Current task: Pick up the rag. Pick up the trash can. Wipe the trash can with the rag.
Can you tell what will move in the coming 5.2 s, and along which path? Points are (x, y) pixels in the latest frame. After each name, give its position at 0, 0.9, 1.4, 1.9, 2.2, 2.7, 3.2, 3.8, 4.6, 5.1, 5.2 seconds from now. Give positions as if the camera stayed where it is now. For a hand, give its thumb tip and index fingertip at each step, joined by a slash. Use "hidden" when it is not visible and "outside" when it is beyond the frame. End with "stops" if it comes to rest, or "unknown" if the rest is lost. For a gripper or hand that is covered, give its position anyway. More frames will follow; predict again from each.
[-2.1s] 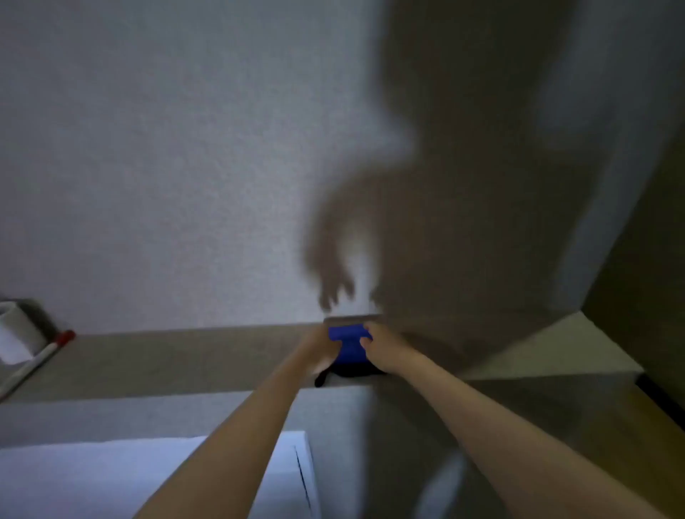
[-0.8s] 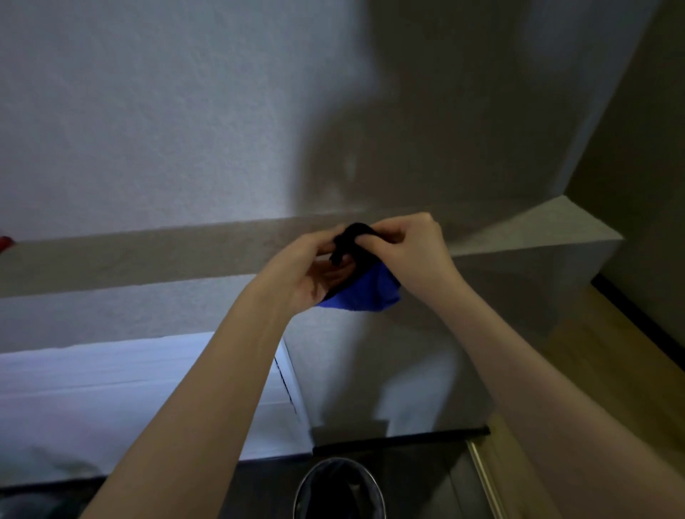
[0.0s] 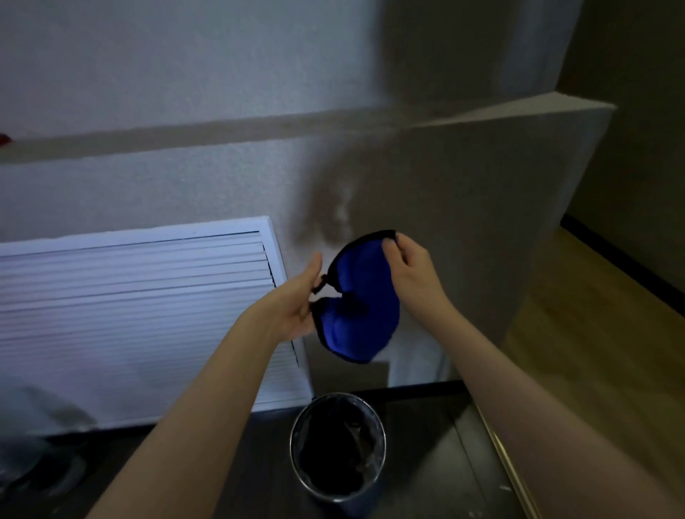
blue rag with black trim: (360, 297) (377, 383) (368, 421) (391, 413) (400, 418) (401, 414) (372, 418) (375, 435) (351, 437) (339, 416) (342, 431)
dark trash can with metal rim: (338, 454) (338, 454) (338, 454) (338, 454) (337, 454) (350, 498) (347, 482) (347, 484) (348, 485) (357, 483) (358, 484)
left hand: (326, 254)/(345, 281) (386, 346)/(401, 334) (367, 386)/(369, 381) (365, 503)/(358, 492) (360, 492)/(360, 498) (321, 453)/(327, 452) (306, 421)/(310, 419) (309, 412)/(315, 413) (306, 419)/(315, 419) (315, 425)/(324, 427) (312, 422)/(322, 424)
right hand: (383, 238)/(380, 260) (381, 312)/(364, 310) (370, 360)/(352, 370) (397, 370)/(384, 380) (406, 374)/(394, 383) (412, 378)/(403, 388) (376, 394)/(370, 404) (345, 411)/(343, 400) (349, 413)/(350, 409) (323, 411)/(324, 392) (322, 435)/(322, 412)

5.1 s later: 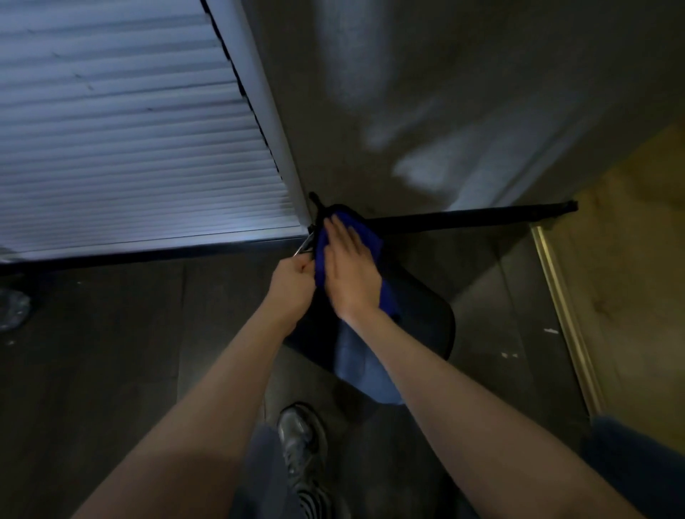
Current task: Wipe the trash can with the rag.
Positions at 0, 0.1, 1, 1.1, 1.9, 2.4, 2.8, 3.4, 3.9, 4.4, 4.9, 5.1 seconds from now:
blue rag with black trim: (353, 257) (358, 279) (401, 304) (419, 311) (427, 315) (335, 258) (364, 254) (420, 308) (334, 245) (423, 311) (436, 292) (434, 287)
dark trash can with metal rim: (366, 316) (368, 312) (359, 314) (360, 312) (381, 314) (389, 308) (368, 299) (378, 308) (395, 307) (380, 309) (401, 297) (395, 291)
left hand: (314, 270)/(329, 275) (309, 265)/(326, 268) (295, 273)/(314, 268) (295, 273)/(313, 271) (305, 275)/(324, 263) (302, 293)/(319, 289) (313, 278)/(333, 268) (300, 271)/(320, 268) (315, 269)/(332, 269) (307, 269)/(321, 266) (334, 279)/(342, 297) (317, 297)/(323, 314)
right hand: (327, 250)/(328, 219) (327, 284)/(325, 250) (391, 282)/(392, 267) (422, 282)/(420, 282) (429, 288)/(425, 285) (315, 262)/(305, 245) (370, 228)/(359, 232) (426, 283)/(420, 276) (318, 238)/(308, 220) (418, 290)/(419, 273) (441, 269)/(436, 258) (437, 262)/(430, 260)

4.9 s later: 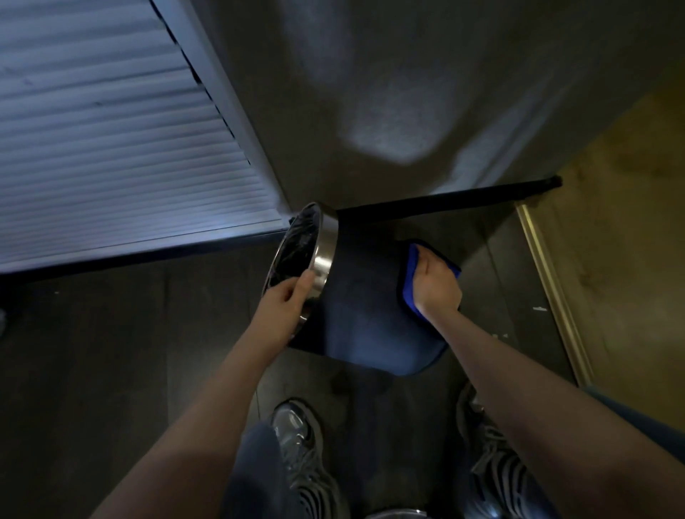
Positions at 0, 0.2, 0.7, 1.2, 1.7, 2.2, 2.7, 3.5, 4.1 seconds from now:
blue rag with black trim: (422, 278) (419, 273) (387, 275) (376, 292) (365, 264) (420, 305) (355, 271) (353, 300) (321, 243)
dark trash can with metal rim: (360, 293) (356, 291) (348, 302) (344, 302) (347, 302) (352, 306) (354, 304) (349, 300) (345, 307)
left hand: (312, 273)/(322, 291) (297, 292)/(304, 310) (290, 268)/(299, 288) (280, 268)/(293, 280) (293, 267)/(302, 287) (312, 271)/(315, 291) (309, 268)/(314, 292) (286, 271)/(300, 289) (289, 271)/(306, 290)
right hand: (424, 255)/(420, 244) (420, 248)/(414, 246) (386, 245)/(381, 239) (363, 280)/(355, 256) (364, 239)/(364, 229) (420, 283)/(419, 267) (334, 266)/(338, 234) (334, 305)/(337, 275) (318, 223)/(314, 207)

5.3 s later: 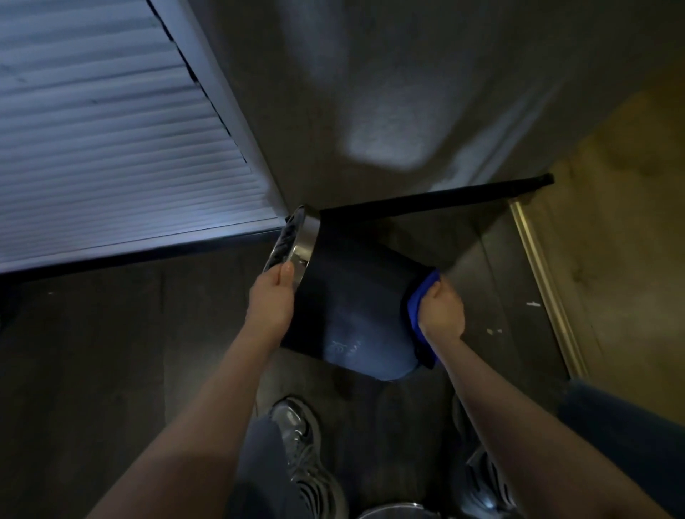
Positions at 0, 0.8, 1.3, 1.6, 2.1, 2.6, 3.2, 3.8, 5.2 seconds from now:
blue rag with black trim: (423, 312) (312, 244) (402, 291) (394, 294) (414, 275) (403, 279) (396, 287) (346, 266) (380, 265)
dark trash can with metal rim: (349, 297) (351, 300) (351, 295) (355, 291) (349, 283) (346, 291) (342, 294) (346, 296) (350, 296)
left hand: (287, 261)/(302, 274) (291, 268)/(302, 290) (294, 255)/(309, 263) (315, 253)/(330, 263) (300, 273)/(315, 284) (301, 249)/(307, 262) (276, 254)/(289, 268) (278, 256)/(293, 271) (302, 256)/(315, 267)
right hand: (438, 283)/(439, 277) (309, 211)/(293, 206) (388, 270)/(388, 250) (387, 272)/(382, 251) (422, 247)/(416, 235) (393, 255)/(394, 240) (382, 271)/(378, 253) (338, 242)/(333, 223) (376, 236)/(376, 228)

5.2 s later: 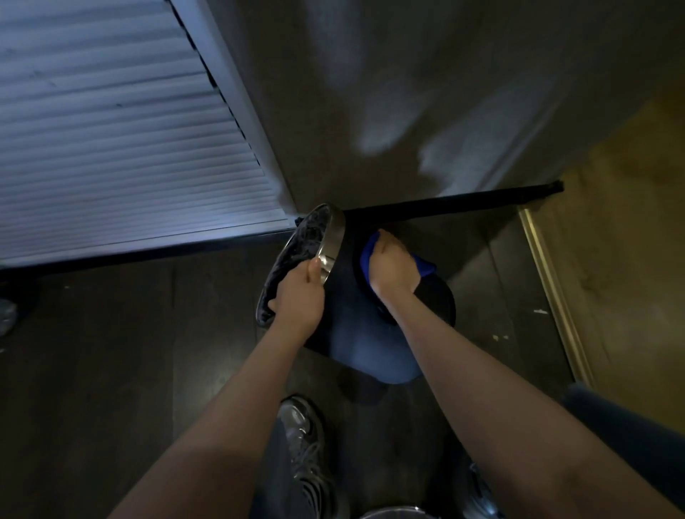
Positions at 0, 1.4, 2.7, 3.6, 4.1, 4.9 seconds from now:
blue rag with black trim: (387, 268) (431, 310) (433, 290) (414, 282) (373, 280) (370, 272)
left hand: (312, 257)/(324, 268) (299, 250)/(311, 264) (317, 243)/(324, 250) (311, 271)/(317, 284) (309, 270)/(314, 282) (316, 272)/(323, 281)
right hand: (384, 239)/(384, 231) (430, 290)/(431, 271) (432, 271)/(427, 252) (422, 259)/(418, 263) (362, 267)/(360, 244) (360, 261)/(362, 242)

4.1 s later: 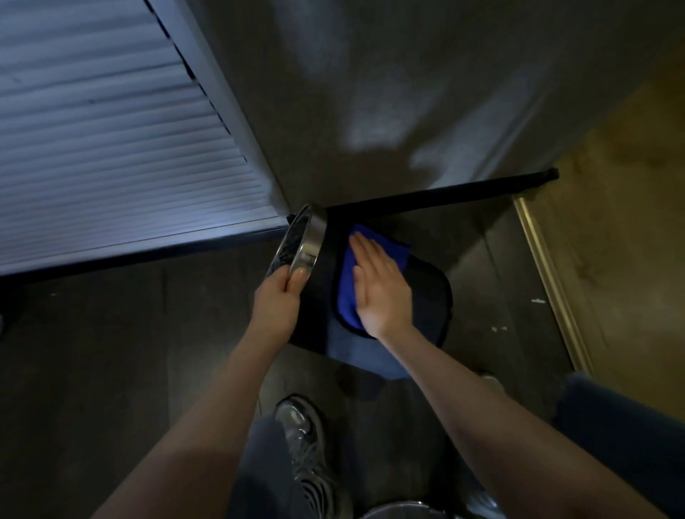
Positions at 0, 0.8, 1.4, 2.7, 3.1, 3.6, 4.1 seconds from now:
blue rag with black trim: (368, 276) (365, 268) (430, 290) (389, 295) (416, 293) (377, 286) (444, 303)
left hand: (301, 268)/(308, 281) (309, 270)/(317, 279) (325, 251)/(338, 268) (301, 257)/(316, 278) (286, 255)/(303, 276) (279, 259)/(300, 276) (294, 289)/(310, 295)
right hand: (357, 264)/(354, 240) (354, 257)/(356, 237) (427, 268)/(432, 257) (383, 284)/(383, 262) (423, 275)/(434, 259) (365, 289)/(360, 264) (453, 285)/(452, 265)

